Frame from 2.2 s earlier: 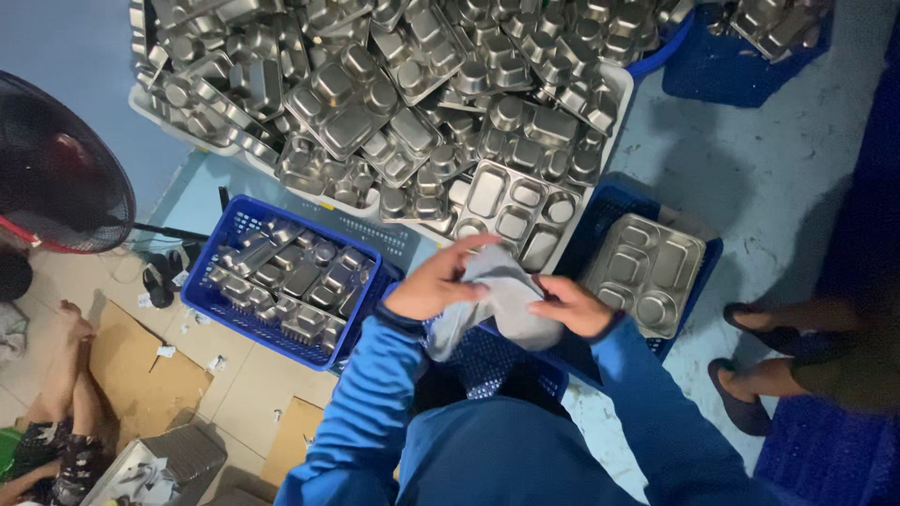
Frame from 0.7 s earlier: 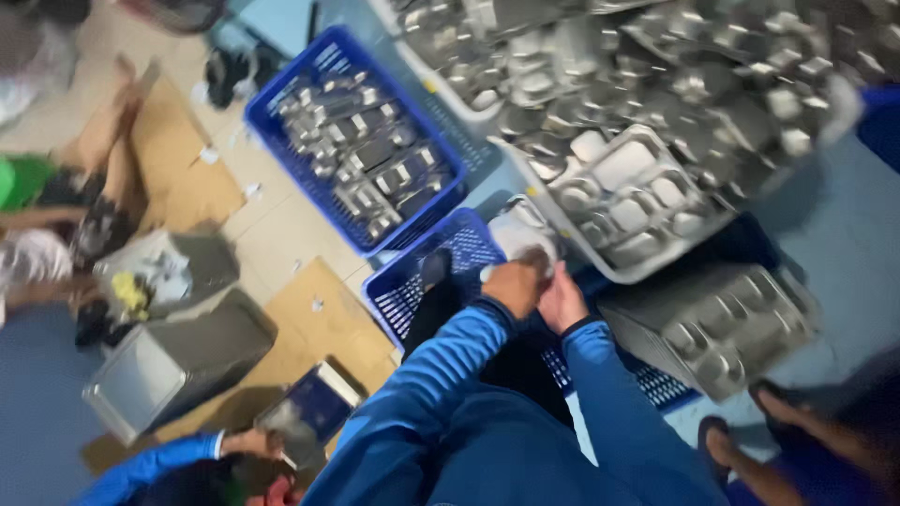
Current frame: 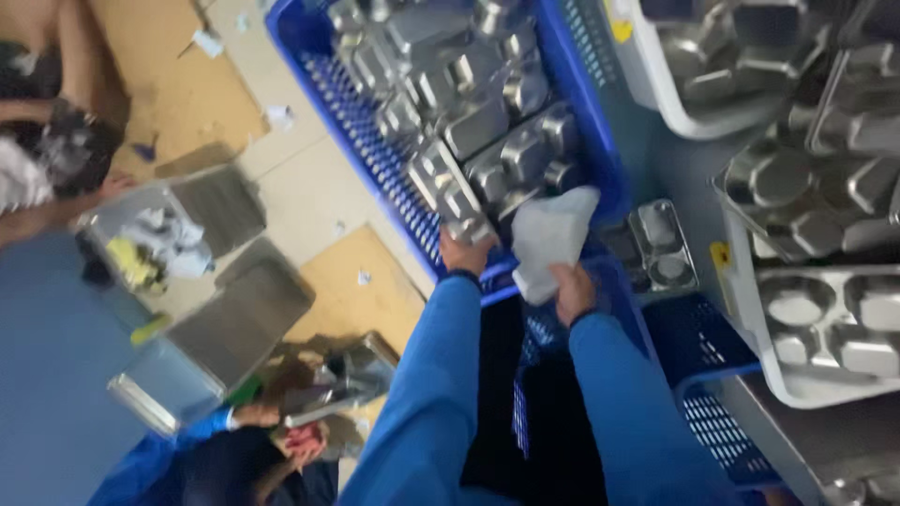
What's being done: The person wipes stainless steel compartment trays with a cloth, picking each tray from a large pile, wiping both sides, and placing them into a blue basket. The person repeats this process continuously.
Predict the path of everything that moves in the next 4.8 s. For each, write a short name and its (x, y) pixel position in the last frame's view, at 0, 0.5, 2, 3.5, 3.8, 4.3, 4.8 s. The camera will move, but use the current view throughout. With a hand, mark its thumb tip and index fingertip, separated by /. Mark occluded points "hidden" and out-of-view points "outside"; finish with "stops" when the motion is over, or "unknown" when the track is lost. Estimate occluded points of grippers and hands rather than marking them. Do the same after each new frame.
light gray cloth: (551, 236) (567, 260) outside outside outside outside outside
steel compartment tray: (450, 190) (421, 197) outside outside hidden hidden hidden
left hand: (494, 239)/(444, 226) (475, 239)/(448, 233) outside outside outside outside outside
right hand: (556, 267)/(551, 254) (584, 290)/(579, 270) outside outside outside outside outside

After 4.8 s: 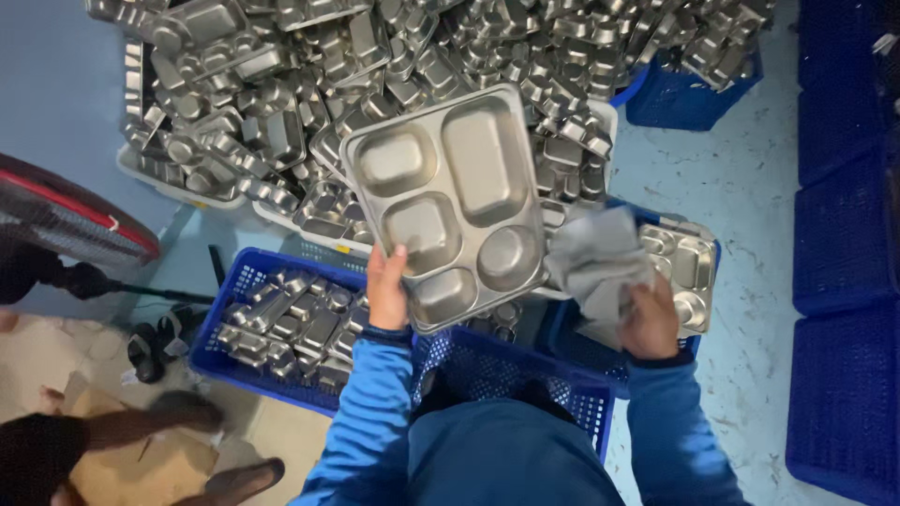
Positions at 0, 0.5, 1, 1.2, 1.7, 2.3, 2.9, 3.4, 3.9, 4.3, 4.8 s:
light gray cloth: (600, 263) (607, 241) (568, 265) (564, 300) (677, 282) (707, 234) (662, 258) (668, 274) (709, 175) (703, 165) (631, 173)
steel compartment tray: (447, 207) (530, 250) (501, 184) (518, 206) (551, 215) (572, 168) (640, 170) (641, 186) (624, 224) (611, 214) (583, 222)
left hand: (405, 251)/(405, 228) (463, 276)/(460, 233) (453, 238)/(448, 207) (467, 244)/(456, 207) (450, 218)/(480, 200) (515, 205)/(539, 193) (574, 209)/(579, 202) (625, 245)/(587, 205) (565, 232)/(586, 246) (533, 217)/(561, 210) (525, 222)/(554, 223)
right hand: (617, 285)/(616, 258) (621, 238)/(629, 211) (571, 257)/(573, 243) (556, 296)/(573, 271) (671, 257)/(676, 248) (665, 260)/(678, 232) (687, 251)/(703, 231) (667, 270)/(656, 247) (667, 194)/(678, 186) (674, 180)/(696, 143) (605, 215)/(605, 193)

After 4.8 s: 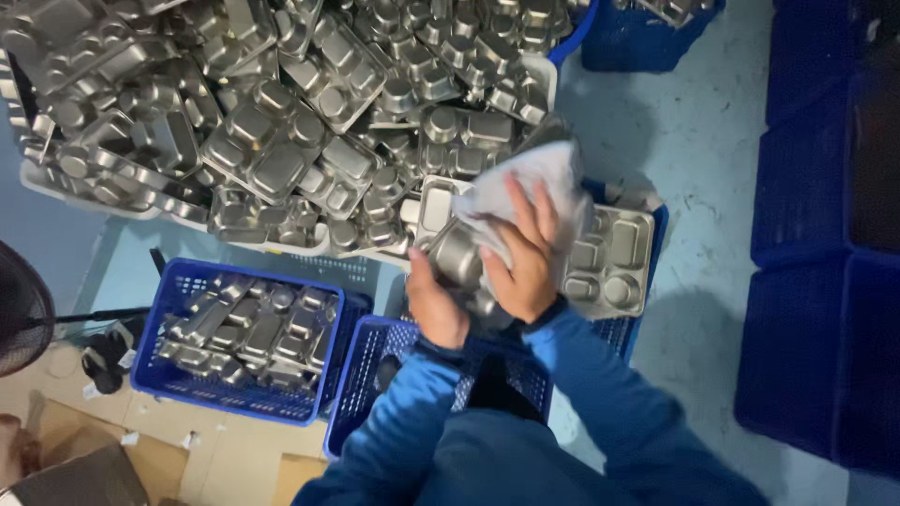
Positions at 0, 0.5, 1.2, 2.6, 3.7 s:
light gray cloth: (523, 197) (581, 203) (535, 293) (571, 295) (424, 280)
steel compartment tray: (499, 232) (483, 188) (483, 221) (614, 265) (614, 265)
left hand: (415, 255)/(454, 247) (360, 246)/(385, 219) (534, 280)/(526, 276) (542, 296)/(549, 281) (380, 301)/(377, 276)
right hand: (498, 246)/(495, 223) (581, 245)/(579, 227) (542, 292)/(532, 276) (611, 306)/(599, 290) (460, 289)/(446, 291)

